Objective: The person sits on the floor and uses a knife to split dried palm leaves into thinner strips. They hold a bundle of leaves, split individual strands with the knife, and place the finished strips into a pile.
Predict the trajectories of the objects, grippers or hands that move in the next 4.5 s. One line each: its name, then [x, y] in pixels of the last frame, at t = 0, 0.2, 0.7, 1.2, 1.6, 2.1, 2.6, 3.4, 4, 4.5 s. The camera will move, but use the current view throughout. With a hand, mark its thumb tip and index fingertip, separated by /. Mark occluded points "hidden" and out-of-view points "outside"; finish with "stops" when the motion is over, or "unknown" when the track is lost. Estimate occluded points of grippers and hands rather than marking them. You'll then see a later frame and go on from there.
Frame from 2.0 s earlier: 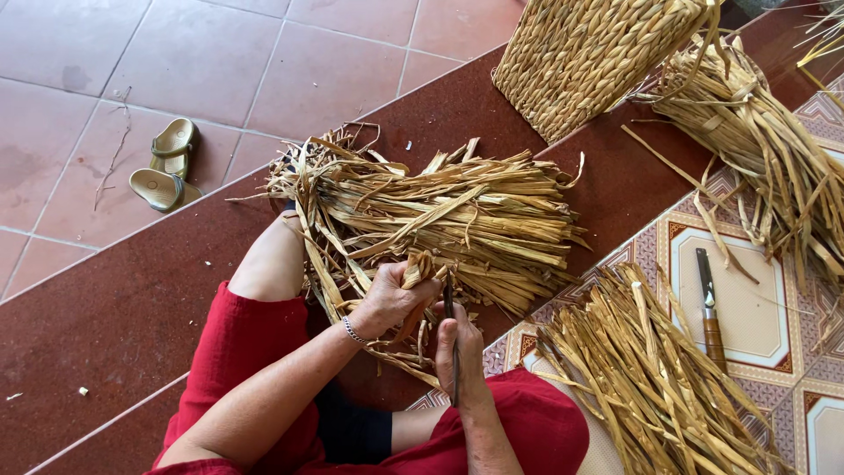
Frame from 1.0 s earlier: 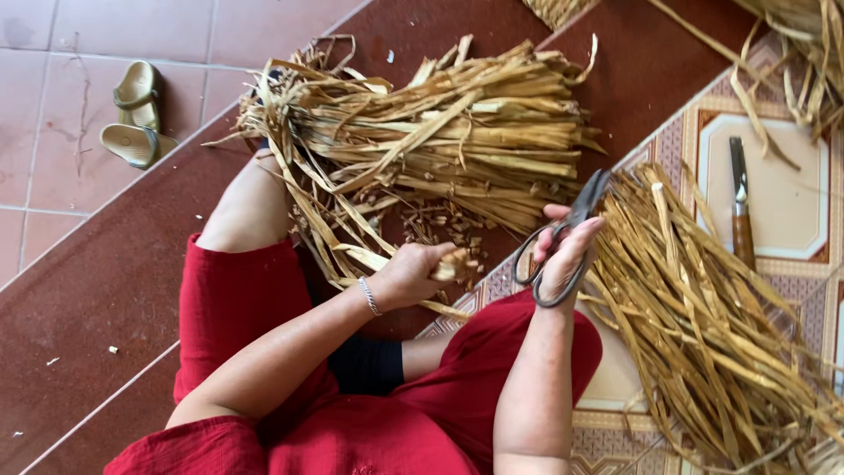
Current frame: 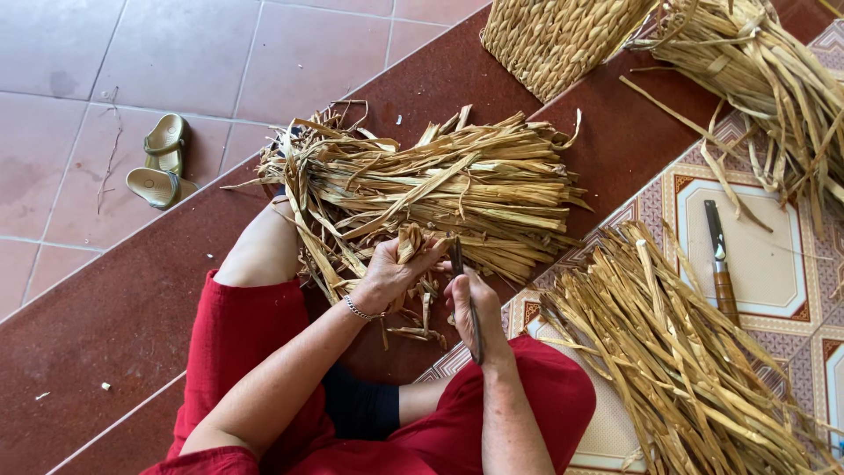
dark metal scissors: [464, 293] [458, 294] [452, 292] [500, 280] [503, 277] [496, 259] [464, 285] [486, 295] [458, 300] [510, 279]
handful of dried palm leaf strips: [346, 264] [341, 266] [340, 263] [336, 253] [346, 227] [358, 276] [344, 267] stops
left hand: [435, 253]/[441, 248] [437, 253]/[439, 252] [434, 251]/[436, 252] [416, 228]/[418, 235] [420, 193]/[417, 187] [455, 266]/[438, 264] [423, 235]/[428, 235] [436, 243]/[440, 244] [441, 254]/[444, 251] [443, 274]/[449, 265]
right hand: [459, 277]/[445, 266] [450, 279]/[442, 266] [450, 282]/[440, 277] [517, 265]/[482, 266] [519, 260]/[485, 262] [482, 244]/[482, 238] [438, 287]/[441, 270] [490, 275]/[469, 264] [455, 280]/[440, 277] [495, 260]/[494, 263]

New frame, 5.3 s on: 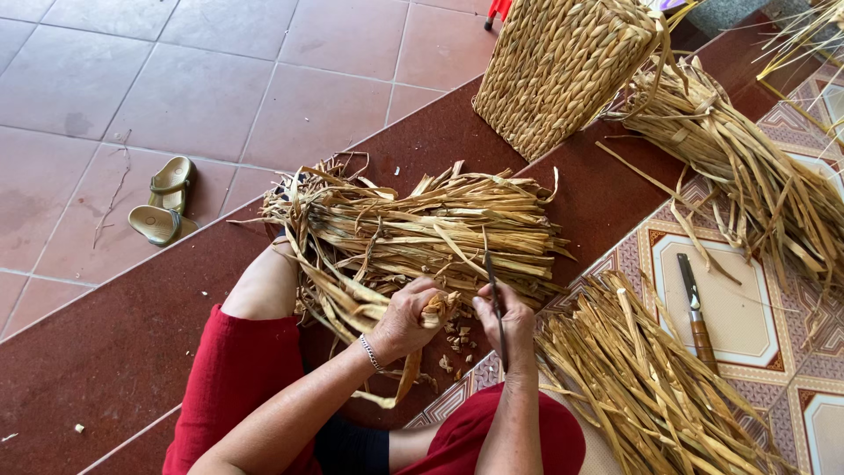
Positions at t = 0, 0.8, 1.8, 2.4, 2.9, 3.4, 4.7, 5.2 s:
dark metal scissors: [496, 303] [578, 320] [455, 321] [498, 311] [493, 289] [488, 311] stops
handful of dried palm leaf strips: [363, 303] [398, 274] [363, 297] [374, 315] [396, 332] [444, 339] [624, 385] [659, 340]
left hand: [445, 315]/[442, 302] [493, 286]/[497, 280] [445, 280]/[449, 277] [474, 320]/[473, 318] [505, 410]/[510, 381] [491, 389]/[529, 357] [363, 252]/[352, 253] [437, 326]/[449, 323]
right hand: [483, 298]/[485, 296] [566, 295]/[562, 295] [457, 305]/[444, 315] [497, 299]/[499, 305] [481, 315]/[514, 286] [509, 382]/[512, 353] [843, 469]/[811, 472] outside

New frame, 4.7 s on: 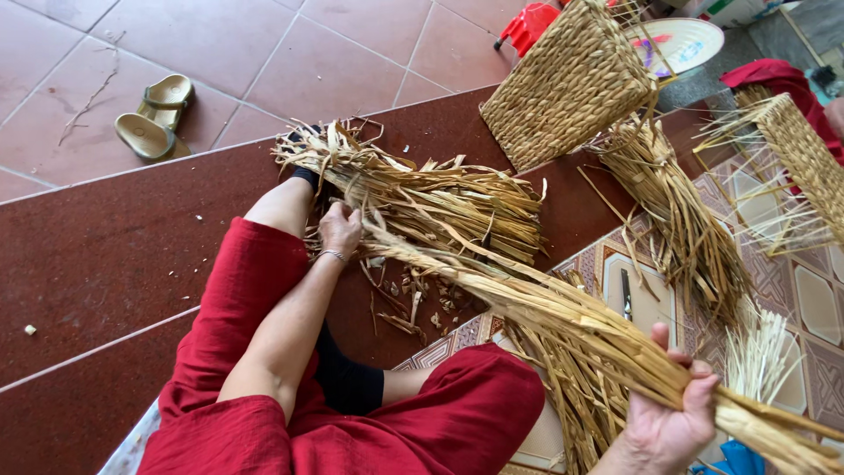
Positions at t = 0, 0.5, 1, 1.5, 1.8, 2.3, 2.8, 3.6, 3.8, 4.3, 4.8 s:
dark metal scissors: [484, 240] [484, 240] [484, 240] [484, 240] [484, 240] [484, 240] [484, 240] [499, 271] [531, 259] [476, 237] [474, 231]
handful of dried palm leaf strips: [580, 323] [617, 282] [570, 328] [451, 250] [403, 250] [426, 205] [389, 225] [379, 223] [381, 225] stops
left hand: [362, 208]/[350, 208] [440, 267]/[446, 270] [495, 219]/[518, 236] [524, 158]/[523, 163] [487, 201]/[481, 205] [522, 165]/[520, 162] [425, 240]/[434, 231] [410, 233]/[416, 232] [410, 233]/[415, 232] [412, 241]/[418, 234] [412, 243]/[417, 238]
right hand: [709, 371]/[691, 376] [799, 304]/[771, 304] [727, 467]/[687, 449] [392, 347]/[408, 340] [328, 322]/[330, 314] [327, 267]/[327, 257] [401, 286]/[404, 288] [483, 278]/[495, 274] [512, 279]/[515, 271] [447, 267]/[435, 262] [441, 261]/[432, 260]

